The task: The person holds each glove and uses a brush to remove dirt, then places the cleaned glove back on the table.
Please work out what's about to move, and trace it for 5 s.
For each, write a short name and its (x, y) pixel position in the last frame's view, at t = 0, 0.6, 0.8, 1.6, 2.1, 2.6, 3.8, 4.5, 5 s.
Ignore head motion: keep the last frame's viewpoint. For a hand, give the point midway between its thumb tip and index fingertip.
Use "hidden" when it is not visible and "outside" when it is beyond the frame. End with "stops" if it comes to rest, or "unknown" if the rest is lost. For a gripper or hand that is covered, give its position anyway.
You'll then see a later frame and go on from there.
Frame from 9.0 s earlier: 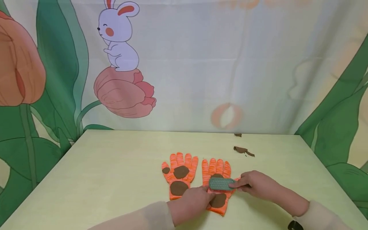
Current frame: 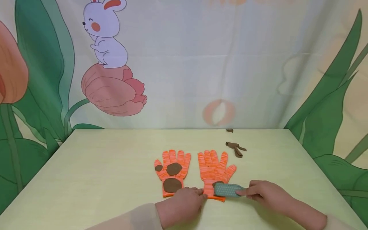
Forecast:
teal scrubbing brush: (232, 190) (235, 189) (229, 182) (223, 192) (223, 194) (221, 195) (228, 178) (236, 196) (231, 183)
brown clay dirt piece: (217, 187) (217, 189) (218, 192) (219, 185) (220, 186) (220, 187) (220, 194) (219, 197) (221, 191)
left hand: (199, 192) (198, 193) (198, 193) (196, 194) (195, 194) (195, 194) (197, 189) (205, 183) (207, 180)
right hand: (229, 186) (232, 184) (228, 180) (224, 187) (224, 190) (223, 190) (227, 178) (232, 195) (226, 183)

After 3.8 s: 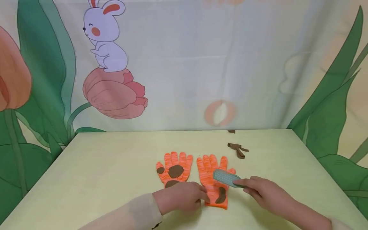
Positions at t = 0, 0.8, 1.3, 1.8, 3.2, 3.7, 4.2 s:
teal scrubbing brush: (230, 180) (239, 198) (233, 185) (243, 187) (238, 182) (238, 189) (237, 196)
left hand: (199, 191) (207, 184) (209, 182) (209, 182) (210, 180) stops
right hand: (229, 180) (234, 196) (229, 184) (238, 189) (232, 186) unknown

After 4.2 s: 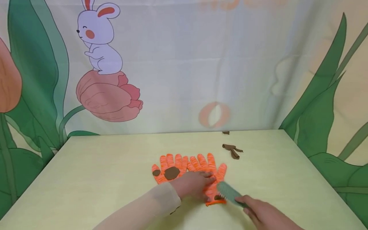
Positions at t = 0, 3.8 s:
teal scrubbing brush: (233, 196) (231, 209)
brown clay dirt piece: (219, 197) (214, 211)
right hand: (228, 198) (224, 204)

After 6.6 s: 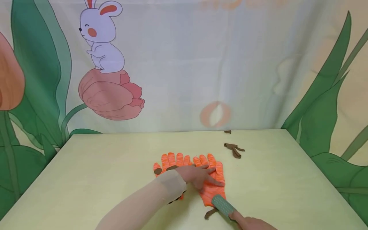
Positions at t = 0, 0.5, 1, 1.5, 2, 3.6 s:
teal scrubbing brush: (227, 209) (226, 212) (226, 216) (226, 220) (228, 200) (224, 200)
brown clay dirt piece: (210, 213) (210, 209) (209, 205) (208, 202) (209, 197) (204, 190)
left hand: (205, 179) (205, 178) (205, 178) (193, 189) (193, 192) (193, 194)

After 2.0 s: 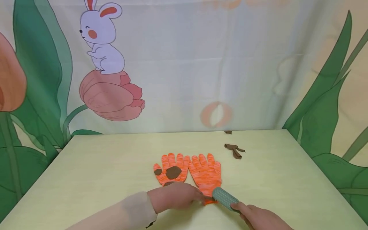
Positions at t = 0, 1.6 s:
brown clay dirt piece: (209, 198) (205, 190)

